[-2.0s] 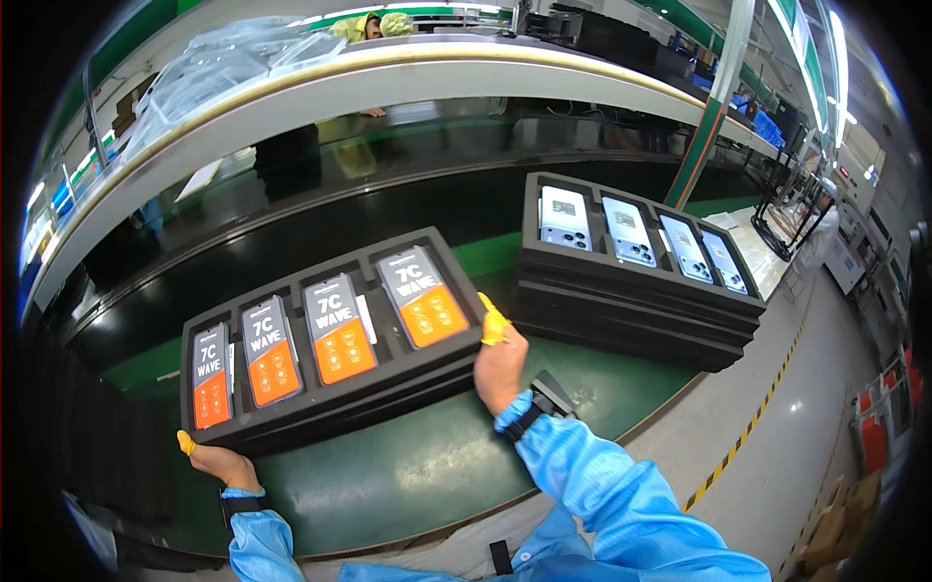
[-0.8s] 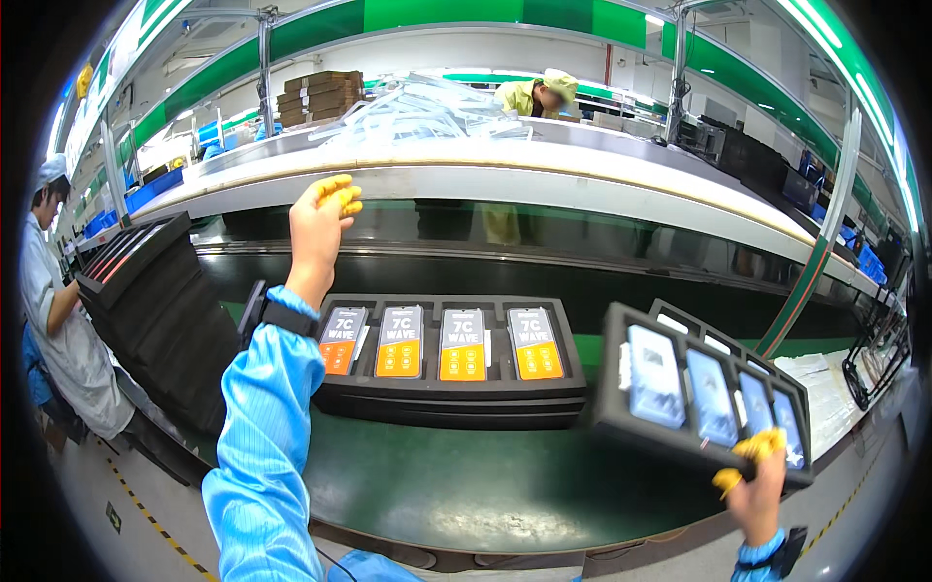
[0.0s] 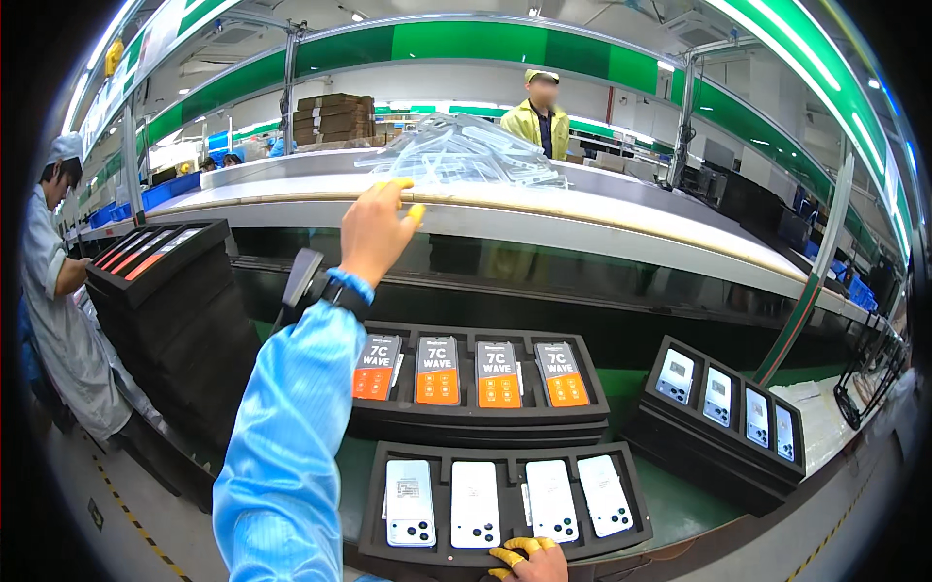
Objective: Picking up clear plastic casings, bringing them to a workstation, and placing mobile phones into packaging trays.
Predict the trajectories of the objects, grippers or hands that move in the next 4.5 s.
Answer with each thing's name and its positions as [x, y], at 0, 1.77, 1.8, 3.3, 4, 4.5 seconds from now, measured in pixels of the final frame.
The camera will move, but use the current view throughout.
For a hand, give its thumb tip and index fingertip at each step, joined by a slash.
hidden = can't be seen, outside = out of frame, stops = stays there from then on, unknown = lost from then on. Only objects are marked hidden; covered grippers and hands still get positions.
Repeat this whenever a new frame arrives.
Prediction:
smartphone with 7C Wave screen film: [604, 495] [596, 492] [599, 492] [513, 462] [511, 453] [566, 441]
smartphone with 7C Wave screen film: [550, 501] [554, 479] stops
clear plastic phone case: hidden [513, 453] [513, 454] [512, 454] [512, 449] [567, 439]
left hand: [417, 208]/[405, 193] [472, 423]/[504, 407] [474, 423]/[506, 408] [469, 420]/[512, 409] [485, 428]/[498, 404] [540, 504]/[547, 472]
right hand: [497, 573]/[498, 555] [583, 486]/[605, 459] [588, 486]/[607, 460] [529, 503]/[534, 484] [538, 503]/[552, 474] [562, 497]/[564, 483]

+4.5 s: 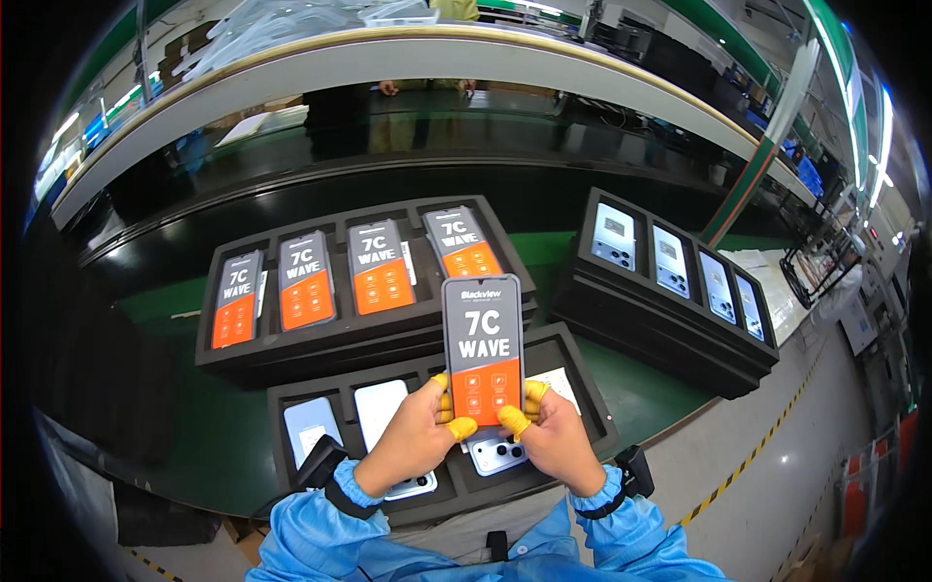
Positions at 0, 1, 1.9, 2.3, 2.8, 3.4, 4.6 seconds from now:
smartphone with 7C Wave screen film: [484, 351] [570, 398] [551, 393] stops
smartphone with 7C Wave screen film: [491, 436] [491, 436] [485, 429] [531, 426] [541, 363] [444, 299] [381, 387]
clear plastic phone case: [484, 351] [570, 398] [551, 393] stops
clear plastic phone case: hidden hidden hidden [217, 26] [372, 280] [389, 343] [390, 383]
clear plastic phone case: hidden hidden hidden hidden [258, 253] [258, 327] [258, 327]
left hand: [476, 426]/[475, 381] [463, 401]/[468, 373] [230, 63]/[221, 48] [196, 55]/[193, 41] [327, 313]/[313, 282] [424, 396]/[412, 327] [324, 342]/[387, 308]
right hand: [501, 412]/[500, 391] [593, 440]/[591, 411] [451, 400]/[476, 364] [487, 371]/[491, 346] [588, 349]/[564, 324] [491, 366]/[471, 321] [445, 445]/[453, 393]

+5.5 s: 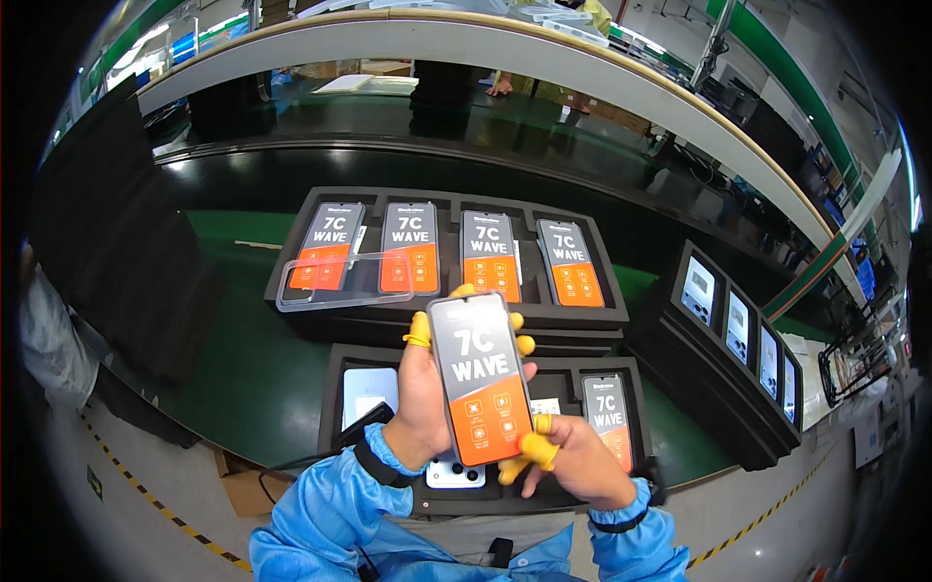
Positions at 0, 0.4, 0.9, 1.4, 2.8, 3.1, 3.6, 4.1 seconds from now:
smartphone with 7C Wave screen film: [481, 378] [568, 350] [595, 393] [531, 431] stops
smartphone with 7C Wave screen film: [456, 444] [456, 444] [456, 444] [456, 444] [487, 368] [496, 396] [487, 400] [461, 379]
clear plastic phone case: [481, 378] [568, 350] [595, 393] [531, 431] stops
clear plastic phone case: [345, 281] [345, 281] [345, 281] [345, 281] [478, 382] [486, 382] [482, 394] [460, 379]
left hand: [414, 310]/[480, 292] [507, 414]/[521, 385] [529, 424]/[534, 402] [358, 332]/[346, 295] [431, 309]/[497, 304] [434, 301]/[497, 289] [427, 326]/[501, 310] [386, 306]/[445, 286]
right hand: [515, 441]/[499, 433] [574, 407]/[579, 385] [582, 437]/[604, 420] [557, 454]/[570, 435] [515, 374]/[507, 359] [517, 412]/[520, 379] [511, 412]/[523, 376] [514, 432]/[504, 418]

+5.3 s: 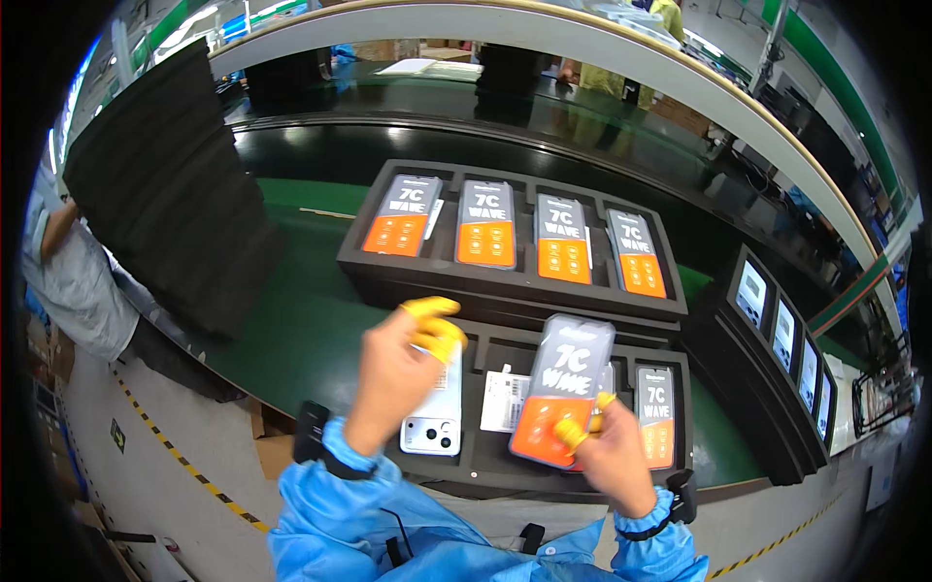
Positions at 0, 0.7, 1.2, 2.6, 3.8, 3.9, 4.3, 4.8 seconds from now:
smartphone with 7C Wave screen film: [562, 390] [518, 398] stops
smartphone with 7C Wave screen film: [434, 400] [432, 399] [433, 400] [465, 398] [517, 393] [507, 386] [535, 338] [513, 339]
clear plastic phone case: [562, 390] [518, 398] stops
clear plastic phone case: hidden hidden [642, 31] [334, 282] [474, 293] [485, 309] [504, 329] [507, 337]
left hand: [448, 340]/[452, 307] outside [644, 36]/[635, 26] [312, 306]/[318, 242] [411, 252]/[459, 222] [428, 256]/[487, 231] [441, 267]/[511, 249] [445, 272]/[524, 262]
right hand: [557, 429]/[566, 403] [427, 407]/[429, 369] [428, 428]/[422, 397] [472, 345]/[487, 322] [553, 430]/[519, 388] [546, 416]/[542, 388] [539, 393]/[556, 356] [528, 389]/[546, 344]

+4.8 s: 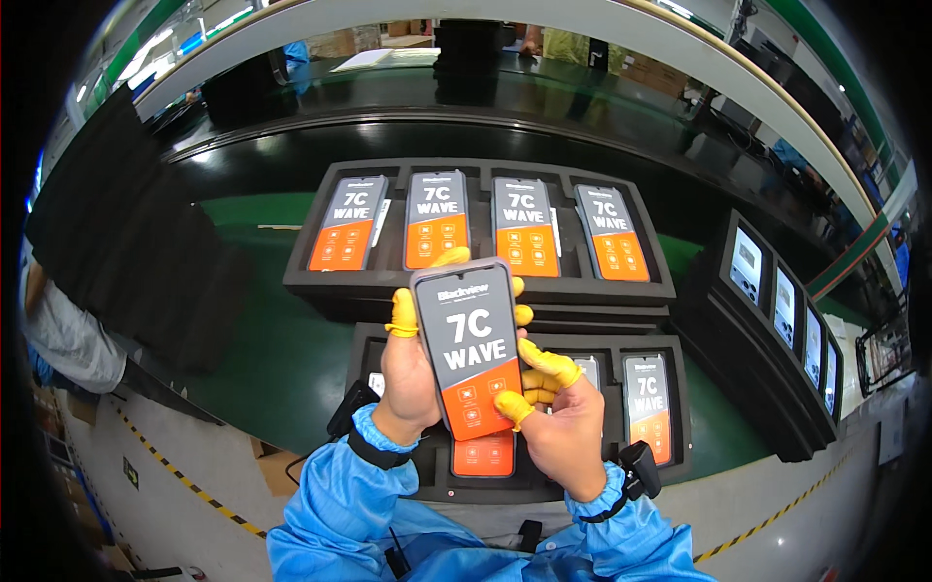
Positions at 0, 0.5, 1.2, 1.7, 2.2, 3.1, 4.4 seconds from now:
black foam phone tray: [797, 326] [797, 326] [797, 326] [797, 326] [797, 326] [797, 326] [734, 408]
smartphone with 7C Wave screen film: [473, 351] [463, 334] [498, 333] [577, 311] [698, 368] [390, 404] [409, 402]
clear plastic phone case: [470, 346] [463, 334] [498, 333] [577, 311] [698, 368] [390, 404] [409, 402]
left hand: [390, 284]/[483, 259] [387, 287]/[444, 244] [428, 297]/[495, 277] [533, 374]/[541, 362] [413, 298]/[469, 290] [300, 395]/[303, 374] [416, 392]/[451, 335]
right hand: [502, 399]/[517, 347] [478, 390]/[491, 347] [518, 407]/[508, 393] [572, 391]/[582, 356] [653, 387]/[630, 364] [419, 423]/[445, 389] [719, 493]/[742, 470]

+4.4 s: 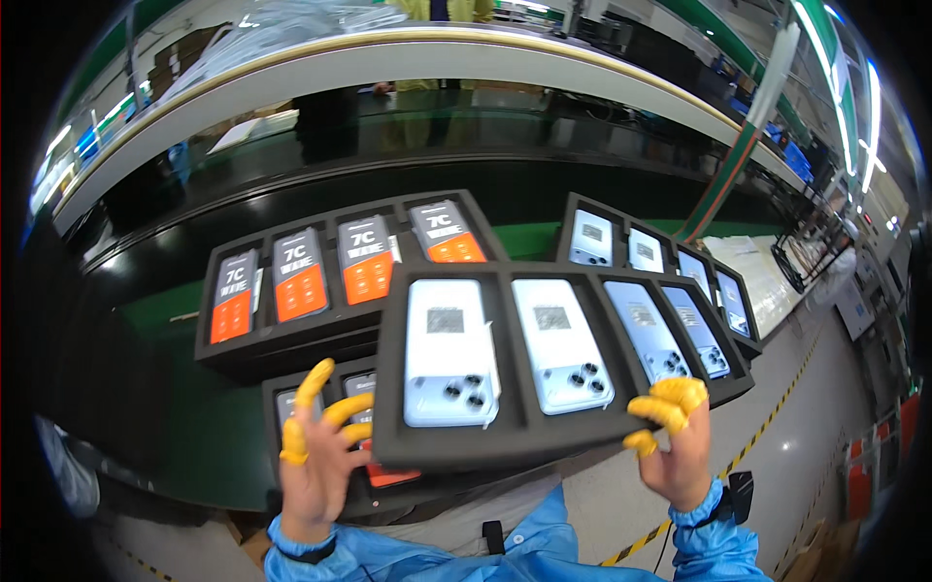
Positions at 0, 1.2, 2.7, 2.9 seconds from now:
black foam phone tray: [590, 354] [540, 319] [684, 278] [725, 301]
left hand: [288, 417]/[317, 370] [305, 381]/[310, 315] [573, 451]/[578, 379] [509, 493]/[533, 438]
right hand: [627, 435]/[636, 406] [589, 437]/[586, 405] [715, 297]/[717, 305] [751, 329]/[747, 323]

